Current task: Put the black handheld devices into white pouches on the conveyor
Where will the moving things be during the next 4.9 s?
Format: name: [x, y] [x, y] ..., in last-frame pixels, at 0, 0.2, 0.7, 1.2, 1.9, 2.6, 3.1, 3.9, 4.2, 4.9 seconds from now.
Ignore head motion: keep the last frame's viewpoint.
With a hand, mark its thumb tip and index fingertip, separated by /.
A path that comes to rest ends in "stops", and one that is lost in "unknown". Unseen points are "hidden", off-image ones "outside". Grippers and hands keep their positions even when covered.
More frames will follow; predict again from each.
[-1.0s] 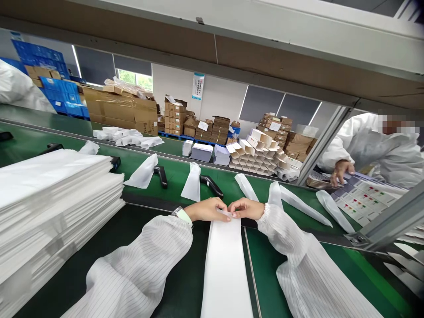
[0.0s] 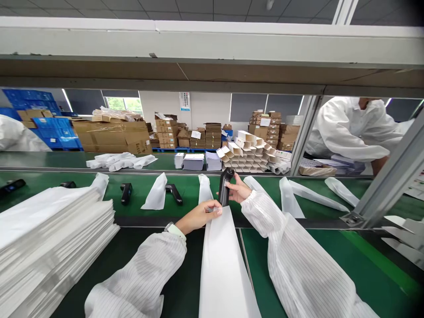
black handheld device: [174, 193] [174, 193] [174, 193] [174, 193] [205, 191] [224, 181] hidden hidden hidden hidden
black handheld device: [126, 193] [126, 193] [126, 193] [126, 193] [126, 193] [126, 193] [126, 193] [126, 193] [126, 193] [221, 178]
white pouch: [227, 261] [240, 255] [248, 199] [341, 179] stops
white pouch: hidden hidden [219, 258] [221, 254] [221, 258] [227, 248] [232, 214] [292, 181] stops
white pouch: hidden hidden hidden hidden hidden hidden hidden [216, 244] [212, 240] [221, 232]
left hand: [224, 211]/[222, 214] [225, 197]/[225, 201] [220, 219]/[213, 216] [219, 213]/[215, 208] [220, 210]/[216, 211] [220, 202]/[216, 206] [222, 198]/[221, 194] [218, 214]/[217, 207] [218, 211]/[212, 214] [219, 205]/[216, 208]
right hand: [226, 182]/[228, 173] [229, 181]/[225, 190] [250, 171]/[250, 174] [216, 214]/[219, 209] [209, 197]/[210, 190] [224, 176]/[224, 173] [232, 177]/[229, 183] [218, 215]/[220, 211] [222, 205]/[223, 209] [221, 179]/[225, 170]

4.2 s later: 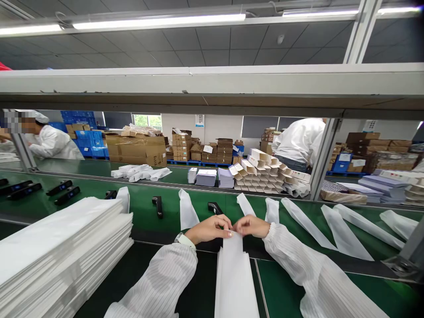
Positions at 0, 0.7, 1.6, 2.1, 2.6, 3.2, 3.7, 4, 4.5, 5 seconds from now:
black handheld device: [215, 209] [236, 203] hidden hidden hidden hidden hidden hidden hidden hidden
black handheld device: [158, 206] [158, 206] [158, 206] [158, 206] [158, 206] [237, 203] hidden hidden hidden hidden
white pouch: [234, 274] [245, 266] [309, 222] stops
white pouch: hidden hidden [235, 273] [234, 272] [228, 274] [231, 264] [234, 263] [243, 231] [351, 239] [351, 239]
white pouch: hidden hidden hidden hidden hidden hidden hidden hidden [240, 298] [226, 315]
left hand: [233, 235]/[226, 238] [233, 229]/[230, 232] [227, 251]/[222, 249] [232, 242]/[232, 228] [235, 244]/[230, 245] [232, 237]/[229, 239] [232, 215]/[231, 218] [233, 221]/[232, 222] [231, 250]/[226, 246] [236, 244]/[229, 244]
right hand: [236, 228]/[237, 233] [235, 199]/[239, 190] [248, 205]/[248, 200] [230, 240]/[231, 234] [227, 215]/[227, 222] [234, 209]/[238, 193] [236, 222]/[233, 229] [248, 193]/[244, 199] [231, 239]/[231, 233] [239, 250]/[244, 250]

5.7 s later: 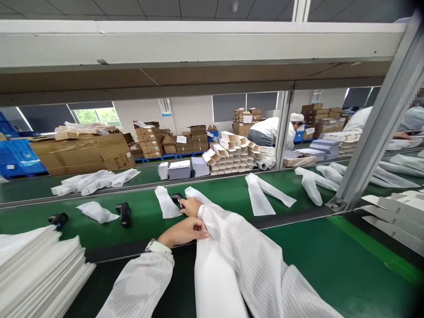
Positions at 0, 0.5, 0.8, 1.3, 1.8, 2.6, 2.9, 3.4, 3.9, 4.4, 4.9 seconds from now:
black handheld device: [178, 201] [209, 196] hidden hidden hidden hidden hidden hidden hidden hidden hidden
black handheld device: [124, 214] [124, 214] [124, 214] [124, 214] [124, 214] [124, 214] [124, 214] [124, 214] [217, 194] hidden hidden
white pouch: [217, 274] [213, 310] [209, 267] [223, 202] [292, 204] stops
white pouch: hidden hidden hidden [220, 288] [220, 290] [216, 291] [213, 280] [209, 283] [219, 297] [213, 288] [234, 199]
left hand: [210, 234]/[206, 238] [212, 225]/[210, 226] [205, 206]/[204, 208] [208, 233]/[206, 223] [208, 236]/[202, 238] [212, 233]/[212, 225] [213, 234]/[209, 237] [212, 223]/[209, 230] [211, 219]/[209, 223] [203, 202]/[204, 204] [207, 250]/[203, 243]
right hand: [180, 213]/[181, 207] [210, 195]/[215, 173] [208, 204]/[206, 204] [221, 170]/[218, 175] [210, 229]/[209, 223] [214, 232]/[215, 230] [217, 234]/[216, 233] [201, 205]/[201, 204] [213, 191]/[220, 174] [207, 217]/[206, 218] [234, 170]/[232, 169]

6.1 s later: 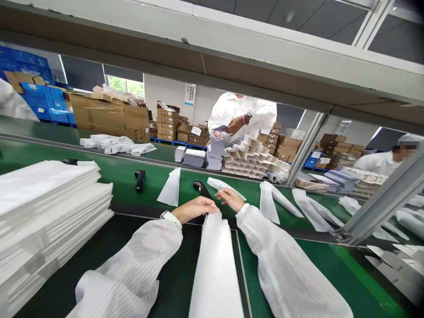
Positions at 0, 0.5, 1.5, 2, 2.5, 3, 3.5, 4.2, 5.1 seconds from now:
black handheld device: [202, 189] [227, 182] hidden hidden hidden hidden hidden hidden hidden
black handheld device: [140, 180] [140, 180] [140, 180] [140, 180] [140, 180] [140, 180] [140, 180] [220, 189] hidden
white pouch: [216, 263] [225, 250] [259, 198] [356, 214] stops
white pouch: hidden hidden [222, 263] [222, 257] [225, 264] [234, 266] [232, 272] [233, 261] [237, 252]
left hand: [219, 211]/[213, 217] [224, 212]/[220, 214] [222, 203]/[222, 201] [219, 220]/[210, 222] [229, 218]/[228, 206] [228, 214]/[223, 219] [227, 216]/[221, 220] [224, 212]/[221, 216] [224, 199]/[223, 195]
right hand: [217, 193]/[216, 199] [219, 186]/[225, 177] [251, 170]/[242, 176] [220, 205]/[218, 201] [222, 223]/[225, 217] [228, 217]/[226, 212] [227, 219]/[225, 215] [217, 199]/[218, 188] [231, 199]/[224, 201]

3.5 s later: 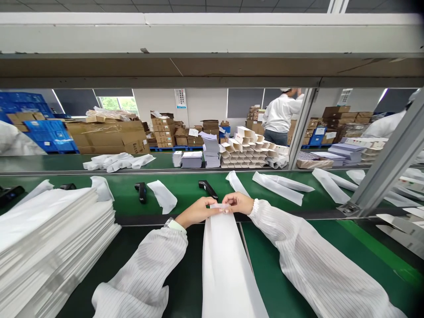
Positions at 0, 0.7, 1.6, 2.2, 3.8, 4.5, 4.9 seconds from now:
black handheld device: [208, 189] [216, 186] hidden hidden hidden hidden hidden
black handheld device: [141, 192] [141, 192] [141, 192] [141, 192] [204, 190] [234, 181] hidden
white pouch: [229, 262] [226, 252] [224, 242] [316, 184] stops
white pouch: hidden hidden hidden [231, 264] [196, 276] [228, 289] [224, 273]
left hand: [223, 210]/[219, 215] [221, 207]/[219, 211] [218, 194]/[218, 191] [217, 221]/[210, 220] [226, 217]/[222, 221] [225, 203]/[224, 210] unknown
right hand: [225, 213]/[224, 209] [217, 195]/[216, 184] [225, 194]/[221, 196] [233, 187]/[231, 180] [210, 199]/[210, 189] [230, 183]/[238, 166] [223, 198]/[221, 199]

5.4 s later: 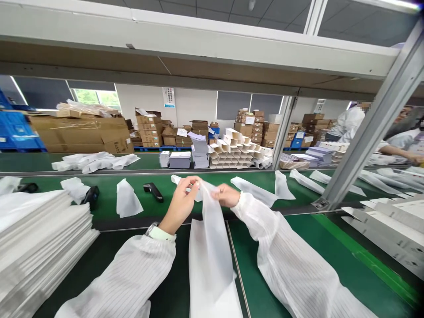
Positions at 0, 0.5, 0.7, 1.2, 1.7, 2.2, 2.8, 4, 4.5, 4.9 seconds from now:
black handheld device: [154, 192] [154, 192] [154, 192] [154, 192] [154, 192] [196, 182] [218, 187] hidden hidden hidden
white pouch: [216, 237] [233, 190] [296, 191] stops
white pouch: hidden [212, 253] [210, 251] [213, 255] [215, 256] [211, 248] [196, 252] [236, 192] stops
left hand: [199, 184]/[201, 181] [206, 224]/[201, 222] [204, 214]/[200, 219] [212, 212]/[213, 202] [211, 209]/[208, 217] [208, 207]/[206, 214] [208, 195]/[209, 202] [205, 218]/[200, 217] [208, 214]/[206, 201] [214, 215]/[207, 221]
right hand: [213, 194]/[213, 198] [237, 175]/[235, 174] [225, 182]/[223, 180] [212, 213]/[215, 210] [215, 202]/[213, 207] [197, 188]/[200, 177] [217, 182]/[216, 183] [231, 184]/[235, 174] [211, 215]/[212, 211] [215, 221]/[217, 220]

